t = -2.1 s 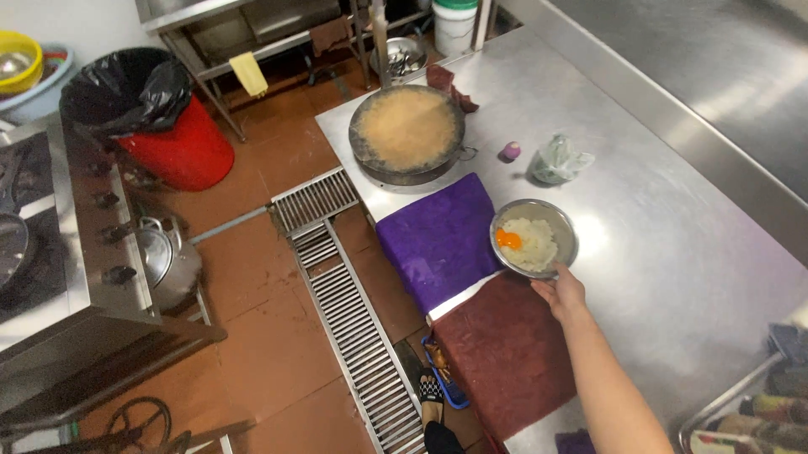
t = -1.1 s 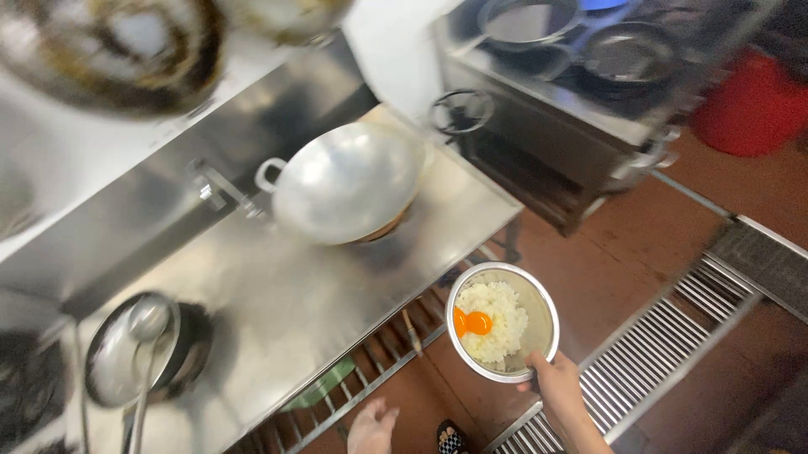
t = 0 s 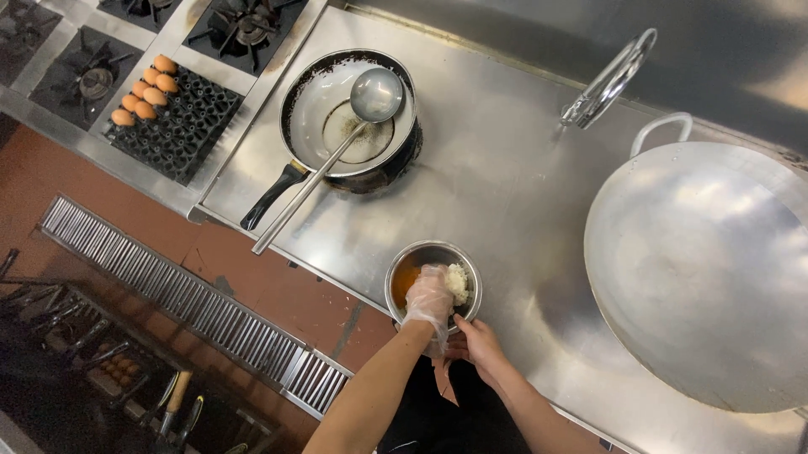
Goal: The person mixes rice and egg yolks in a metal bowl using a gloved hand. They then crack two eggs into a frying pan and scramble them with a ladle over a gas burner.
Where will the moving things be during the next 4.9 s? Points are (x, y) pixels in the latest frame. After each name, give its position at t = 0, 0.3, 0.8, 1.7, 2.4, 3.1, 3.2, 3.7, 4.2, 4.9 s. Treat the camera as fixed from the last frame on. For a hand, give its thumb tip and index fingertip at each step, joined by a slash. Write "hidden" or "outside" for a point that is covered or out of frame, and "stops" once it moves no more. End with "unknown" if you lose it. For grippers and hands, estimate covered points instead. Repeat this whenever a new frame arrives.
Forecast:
left hand: (441, 294)/(440, 278) (450, 276)/(435, 283) (434, 305)/(443, 268) (423, 302)/(426, 277) (432, 308)/(437, 280) (426, 295)/(417, 297) (433, 297)/(420, 302) (420, 297)/(434, 284) (424, 289)/(420, 281) (423, 298)/(420, 296)
right hand: (454, 315)/(449, 324) (456, 324)/(449, 322) (477, 331)/(478, 321) (493, 336)/(492, 329) (495, 337)/(494, 330) (500, 339)/(498, 333) (498, 338)/(497, 332) (493, 336)/(492, 330) (482, 332)/(481, 325) (485, 332)/(484, 326)

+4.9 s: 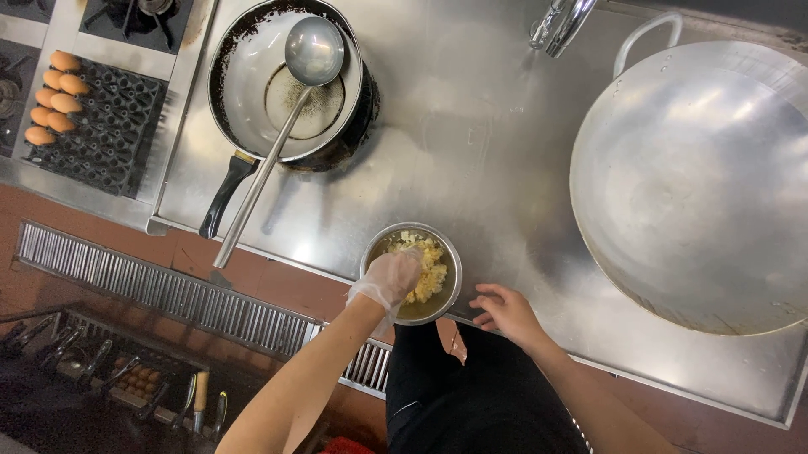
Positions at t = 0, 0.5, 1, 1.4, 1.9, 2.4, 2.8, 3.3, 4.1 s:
left hand: (412, 269)/(409, 267) (418, 266)/(417, 263) (409, 276)/(398, 247) (417, 283)/(405, 282) (421, 269)/(415, 269) (425, 279)/(422, 254) (429, 280)/(421, 255) (411, 266)/(418, 256) (421, 270)/(418, 266)
right hand: (478, 298)/(477, 290) (480, 298)/(478, 290) (480, 298)/(477, 290) (478, 298)/(476, 291) (475, 299)/(476, 291) (478, 301)/(476, 293) (482, 302)/(482, 294) (489, 300)/(484, 291) (495, 308)/(488, 298)

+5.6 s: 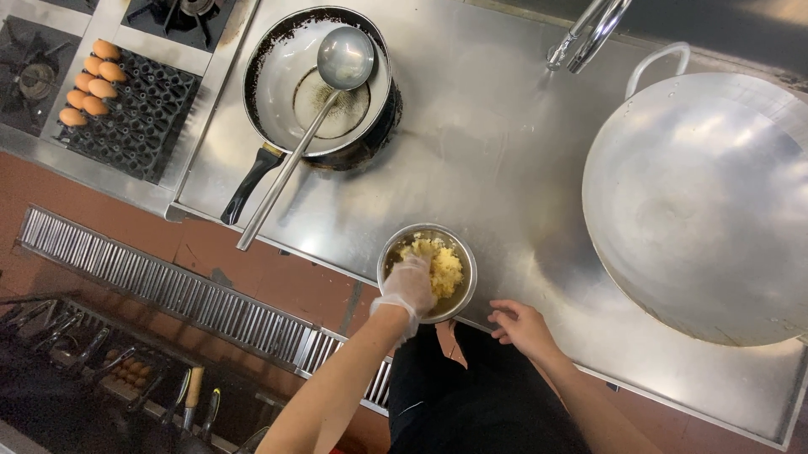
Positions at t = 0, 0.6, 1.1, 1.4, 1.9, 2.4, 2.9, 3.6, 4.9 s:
left hand: (421, 283)/(415, 261) (433, 268)/(426, 274) (441, 269)/(436, 259) (445, 266)/(435, 259) (444, 270)/(446, 254) (416, 262)/(412, 256) (433, 272)/(430, 272) (445, 277)/(430, 261) (437, 254)/(428, 257)
right hand: (494, 314)/(491, 306) (492, 318)/(489, 311) (495, 318)/(492, 311) (497, 317)/(494, 311) (470, 286)/(474, 285) (477, 287)/(472, 292) (486, 283)/(480, 286) (487, 285)/(478, 287) (486, 290)/(478, 291)

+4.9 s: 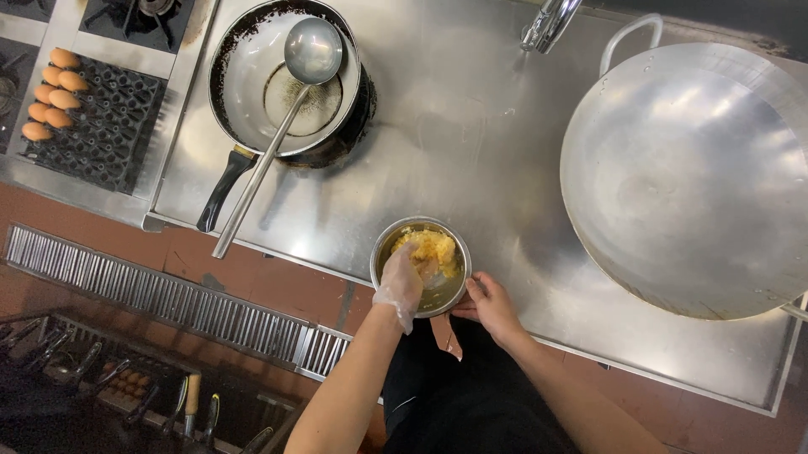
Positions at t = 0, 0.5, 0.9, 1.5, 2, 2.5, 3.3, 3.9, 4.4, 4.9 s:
left hand: (417, 246)/(410, 250) (436, 255)/(434, 246) (436, 271)/(436, 271) (416, 269)/(417, 268) (420, 281)/(418, 283) (411, 284)/(409, 284) (428, 266)/(423, 266) (428, 263)/(428, 267) (430, 291)/(425, 293) (434, 274)/(434, 272)
right hand: (469, 279)/(462, 280) (467, 278)/(461, 281) (467, 278)/(461, 280) (467, 278)/(462, 280) (468, 277)/(462, 279) (468, 276)/(462, 278) (475, 263)/(467, 265) stops

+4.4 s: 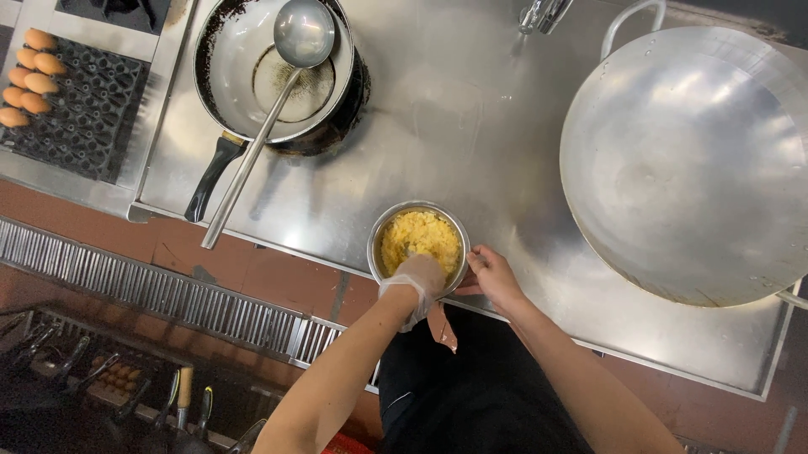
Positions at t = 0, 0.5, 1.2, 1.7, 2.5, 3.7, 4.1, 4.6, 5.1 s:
left hand: (425, 282)/(420, 284) (430, 265)/(429, 263) (416, 258)/(409, 256) (424, 278)/(422, 275) (415, 242)/(416, 232) (398, 216)/(412, 230) (392, 241)/(397, 228) (367, 231)/(381, 216) (429, 239)/(410, 211)
right hand: (466, 251)/(458, 255) (468, 251)/(459, 256) (466, 251)/(457, 254) (471, 246)/(460, 249) (471, 246)/(462, 249) (469, 258)/(468, 256) (460, 295)/(458, 292) (419, 312)/(429, 309) (436, 248)/(440, 250)

